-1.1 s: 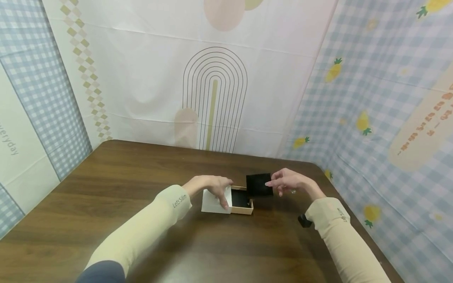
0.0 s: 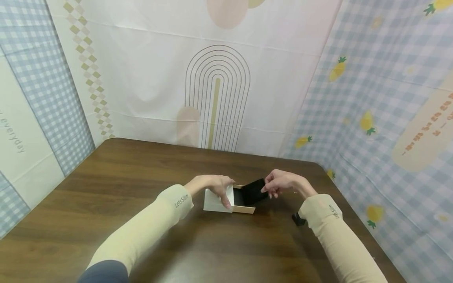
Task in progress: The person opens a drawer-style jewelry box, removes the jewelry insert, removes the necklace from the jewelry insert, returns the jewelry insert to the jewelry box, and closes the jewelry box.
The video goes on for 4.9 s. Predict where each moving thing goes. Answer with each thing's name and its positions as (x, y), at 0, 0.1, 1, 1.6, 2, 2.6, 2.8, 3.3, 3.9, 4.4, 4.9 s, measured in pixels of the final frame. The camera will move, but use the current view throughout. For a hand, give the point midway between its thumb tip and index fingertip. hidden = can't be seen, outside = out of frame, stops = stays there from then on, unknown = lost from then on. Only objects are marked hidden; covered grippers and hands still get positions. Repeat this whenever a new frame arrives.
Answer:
black foam jewelry insert: (254, 193) (253, 193) (243, 194) (242, 197) stops
right hand: (268, 191) (267, 191) (254, 195) (253, 195) (257, 192) (259, 200) (259, 201) (258, 201) (258, 200) (255, 200) (252, 200)

